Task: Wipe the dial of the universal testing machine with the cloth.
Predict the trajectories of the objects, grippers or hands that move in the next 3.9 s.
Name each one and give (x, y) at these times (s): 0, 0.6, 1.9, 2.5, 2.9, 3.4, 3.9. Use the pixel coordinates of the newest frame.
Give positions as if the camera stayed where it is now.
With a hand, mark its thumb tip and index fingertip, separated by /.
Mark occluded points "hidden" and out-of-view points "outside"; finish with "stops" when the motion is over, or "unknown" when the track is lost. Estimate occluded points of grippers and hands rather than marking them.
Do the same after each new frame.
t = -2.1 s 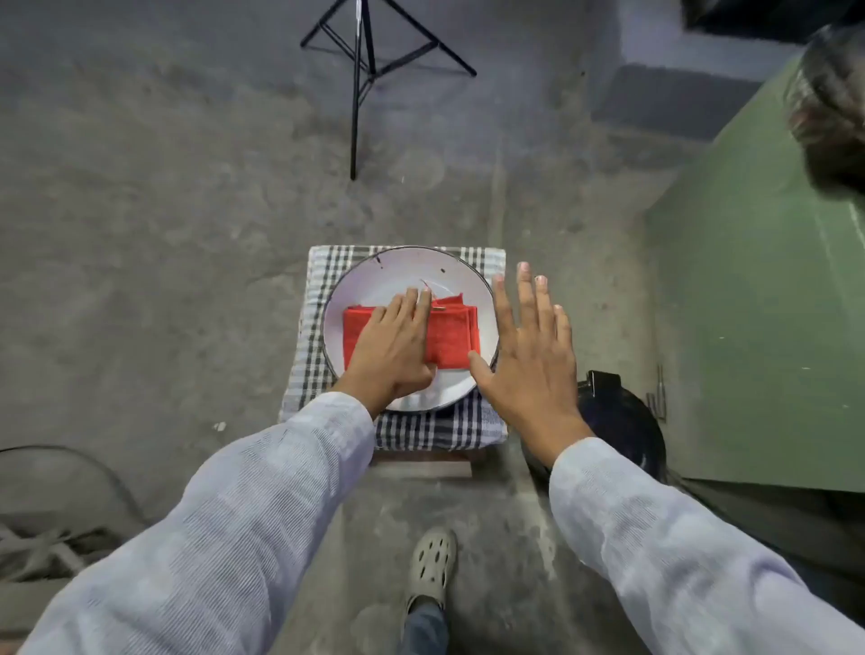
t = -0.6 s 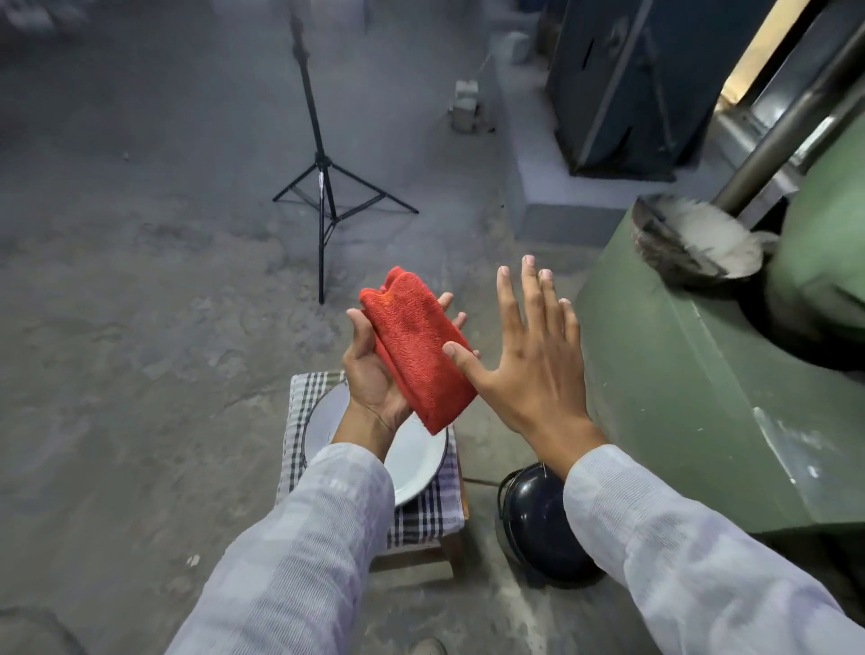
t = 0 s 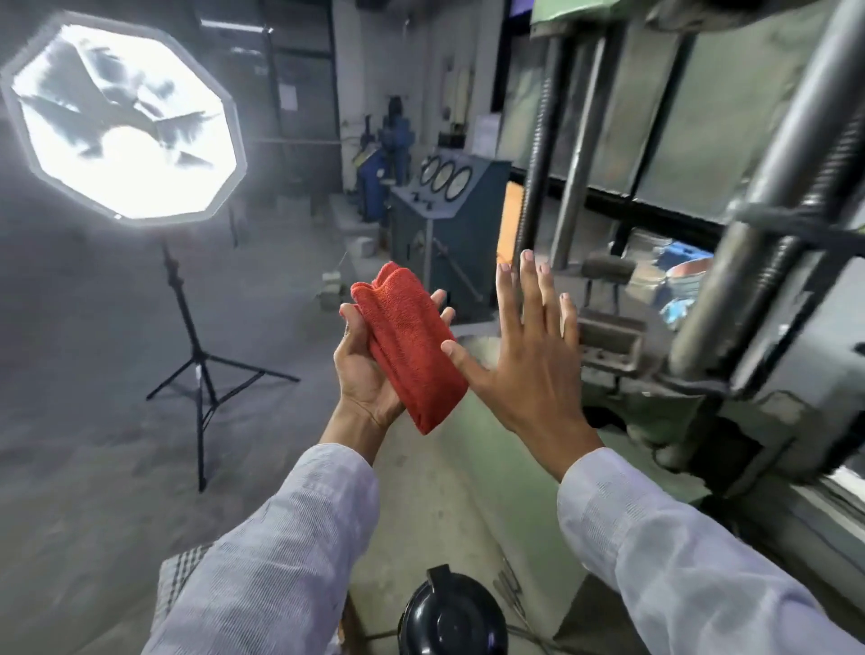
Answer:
red cloth: (409, 346) outside outside hidden hidden hidden hidden
left hand: (370, 296)/(442, 292) outside unknown
right hand: (459, 336)/(519, 259) outside unknown

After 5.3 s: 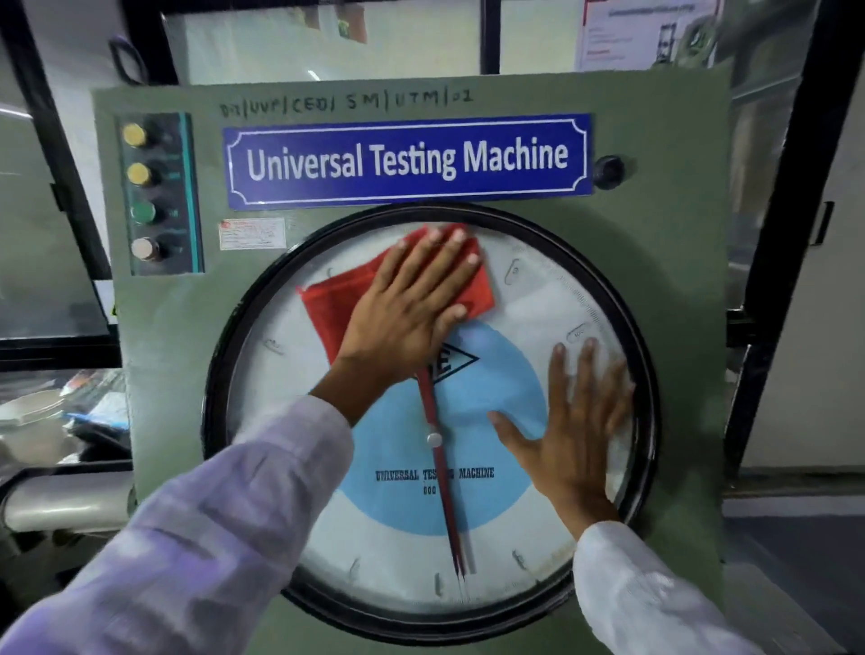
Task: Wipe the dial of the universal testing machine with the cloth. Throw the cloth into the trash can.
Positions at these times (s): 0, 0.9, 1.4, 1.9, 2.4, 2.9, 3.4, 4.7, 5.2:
red cloth: (396, 297) (538, 271) (257, 315) (281, 333) (494, 332) (411, 340) (319, 382) hidden hidden
left hand: (457, 301)/(463, 249) (582, 284)/(580, 247) (326, 305)/(271, 245) (365, 325)/(316, 266) (547, 376)/(548, 296) (414, 340)/(451, 286) (251, 380)/(267, 323) unknown
right hand: (497, 404)/(568, 347) (496, 396)/(562, 340) (495, 399)/(562, 340) (495, 397)/(573, 345) (504, 418)/(591, 387) (503, 421)/(588, 379) (372, 414)/(446, 340) unknown

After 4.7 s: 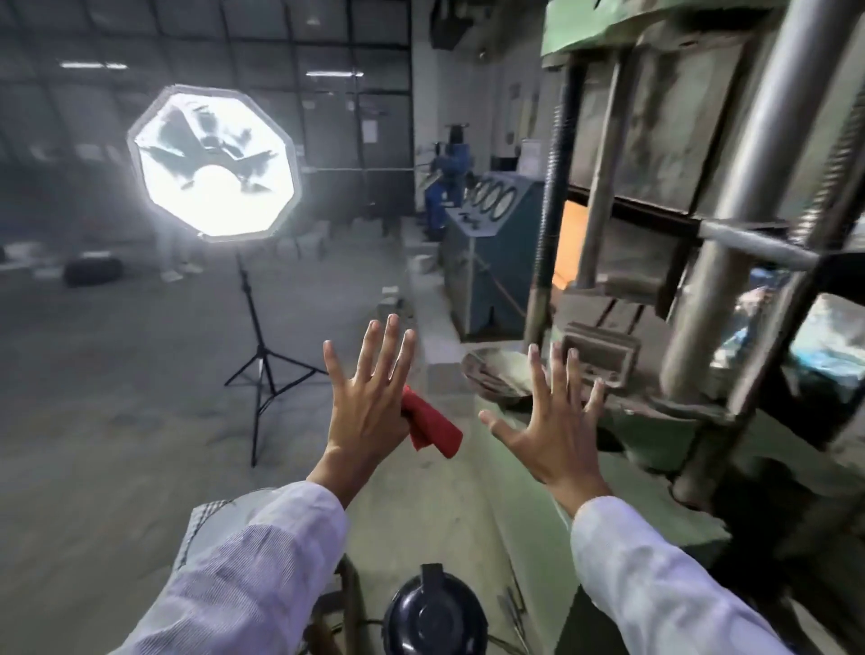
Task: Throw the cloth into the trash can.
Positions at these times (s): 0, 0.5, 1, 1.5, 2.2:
red cloth: (424, 420) (364, 453) (385, 538) (405, 593) (424, 593)
left hand: (393, 393)/(398, 335) (346, 444)/(358, 399) (370, 537)/(385, 508) (393, 593)/(404, 573) (416, 600)/(426, 568)
right hand: (477, 411)/(529, 345) (397, 445)/(435, 399) (427, 527)/(461, 490) (446, 583)/(472, 553) (457, 577)/(482, 554)

